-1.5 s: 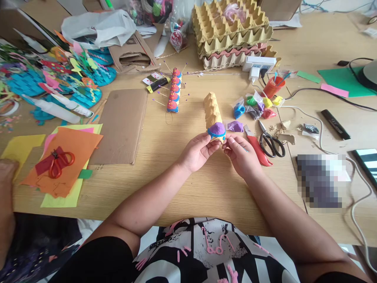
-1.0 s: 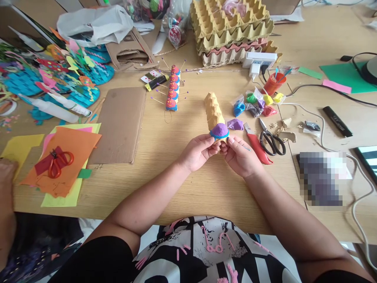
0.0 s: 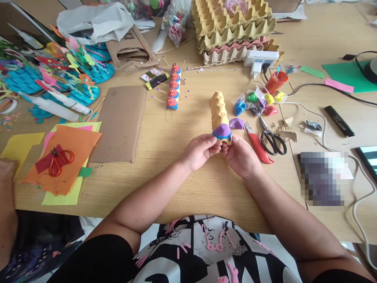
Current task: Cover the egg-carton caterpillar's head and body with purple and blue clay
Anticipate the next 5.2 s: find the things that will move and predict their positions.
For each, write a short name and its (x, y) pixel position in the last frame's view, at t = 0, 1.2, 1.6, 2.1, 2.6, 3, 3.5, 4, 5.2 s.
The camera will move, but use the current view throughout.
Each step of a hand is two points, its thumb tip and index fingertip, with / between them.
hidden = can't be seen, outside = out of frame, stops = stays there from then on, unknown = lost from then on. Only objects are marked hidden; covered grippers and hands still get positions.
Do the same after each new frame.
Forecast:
left hand: (218, 138)/(218, 141) (217, 137)/(218, 140) (216, 134)/(215, 141) (218, 136)/(218, 140) (218, 136)/(220, 139) (217, 135)/(218, 140) (214, 132)/(218, 141) (216, 133)/(215, 140) (215, 129)/(217, 139)

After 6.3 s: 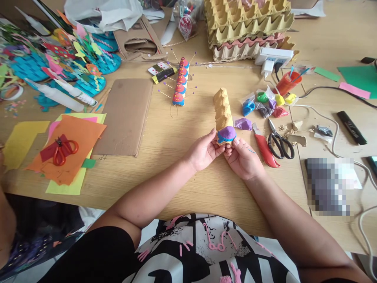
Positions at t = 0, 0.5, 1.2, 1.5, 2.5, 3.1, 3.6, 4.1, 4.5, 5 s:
yellow egg-carton caterpillar with purple and blue clay head: (224, 116) (224, 117) (230, 113) (231, 109) (233, 102) (235, 103) (232, 104) (225, 109) (230, 113) (232, 115)
thin blue sculpting tool: hidden hidden hidden hidden hidden hidden hidden (241, 138) (248, 145) (250, 144)
left hand: (218, 126)/(225, 136) (216, 128)/(220, 136) (219, 130)/(224, 137) (222, 130)/(224, 137) (225, 133)/(226, 141) (226, 134)/(227, 142) (224, 132)/(225, 141) (213, 126)/(220, 128) stops
right hand: (234, 139)/(232, 143) (229, 140)/(227, 143) (236, 138)/(230, 143) (237, 138)/(232, 143) (239, 138)/(235, 143) (239, 137)/(232, 140) (240, 135)/(232, 140) (241, 135)/(242, 136) (244, 138)/(243, 143) (238, 139)/(239, 143)

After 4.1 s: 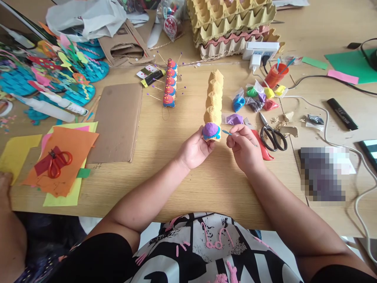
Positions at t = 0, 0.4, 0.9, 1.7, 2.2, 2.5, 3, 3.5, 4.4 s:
yellow egg-carton caterpillar with purple and blue clay head: (214, 106) (219, 111) (221, 111) (224, 112) (224, 112) (224, 112) (223, 112) (221, 112) (216, 115)
thin blue sculpting tool: (231, 134) (238, 140) (239, 139) (239, 139) (239, 139) (239, 140) (238, 140) (237, 140) (236, 138)
right hand: (231, 131)/(232, 132) (233, 133)/(233, 139) (227, 135)/(230, 140) (227, 136)/(229, 140) (227, 135)/(230, 140) (225, 135)/(228, 140) (225, 137)/(228, 141) (223, 137)/(226, 140) (221, 137)/(224, 139)

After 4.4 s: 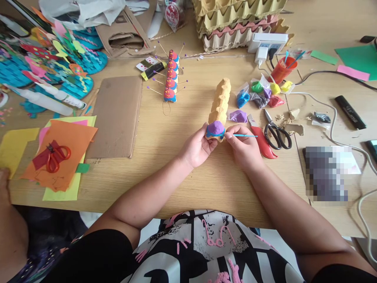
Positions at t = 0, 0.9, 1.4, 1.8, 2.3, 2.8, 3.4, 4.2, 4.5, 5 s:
right hand: (225, 134)/(227, 136) (223, 135)/(229, 137) (224, 135)/(230, 136) (223, 134)/(231, 137) (223, 134)/(232, 137) (223, 134)/(232, 138) (229, 133)/(235, 137) (227, 132)/(233, 136) (236, 124)/(229, 125) (214, 138)/(227, 129)

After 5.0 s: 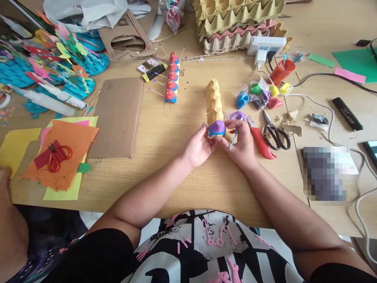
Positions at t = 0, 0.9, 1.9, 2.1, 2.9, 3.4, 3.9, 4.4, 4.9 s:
thin blue sculpting tool: (234, 139) (233, 140) (224, 141) (226, 140) (251, 118) (255, 122) (259, 126) (264, 131) (248, 157)
small bag of blue clay: (243, 100) (243, 100) (243, 100) (243, 100) (243, 100) (243, 100) (239, 97) (246, 123) (230, 148)
small bag of purple clay: (238, 116) (238, 116) (238, 116) (238, 116) (235, 125) stops
left hand: (206, 123)/(216, 125) (208, 122)/(214, 128) (204, 122)/(201, 121) (204, 123)/(202, 119) (206, 127)/(203, 120) (207, 128)/(206, 122) (208, 129)/(207, 123) (202, 125)/(201, 121) (226, 150)/(219, 143)
right hand: (214, 138)/(227, 130) (214, 139)/(228, 134) (211, 144)/(219, 142) (211, 143)/(221, 140) (236, 129)/(234, 124) (244, 103)/(256, 98) (239, 103)/(245, 96) (247, 125)/(260, 127) (230, 154)/(243, 160)

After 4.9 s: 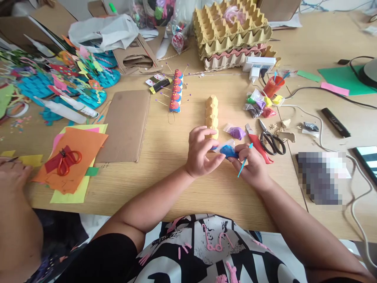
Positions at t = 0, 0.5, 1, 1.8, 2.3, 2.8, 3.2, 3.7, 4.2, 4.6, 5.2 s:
thin blue sculpting tool: (245, 160) (245, 156) (244, 155) (240, 160) (235, 164) (238, 164) (236, 165) (234, 166) (237, 167) (237, 168) (235, 172)
small bag of blue clay: (229, 151) (230, 147) (237, 148) (228, 155) (227, 159) (227, 164) (228, 167) (226, 171) (229, 174) (226, 165) (224, 165)
left hand: (225, 154)/(219, 148) (218, 141)/(215, 146) (224, 144)/(222, 151) (221, 156)/(217, 161) (229, 164)/(221, 164) (229, 163)/(224, 166) (229, 166)/(222, 169) (234, 174)/(222, 171) (231, 171)/(220, 172) (226, 165)/(220, 174) (220, 162)/(216, 170)
right hand: (229, 158)/(241, 163) (231, 153)/(242, 158) (233, 154)/(241, 146) (225, 162)/(236, 162) (222, 162)/(228, 164) (226, 162)/(231, 165) (225, 162)/(229, 166) (219, 170)/(226, 168) (227, 166)/(229, 170) stops

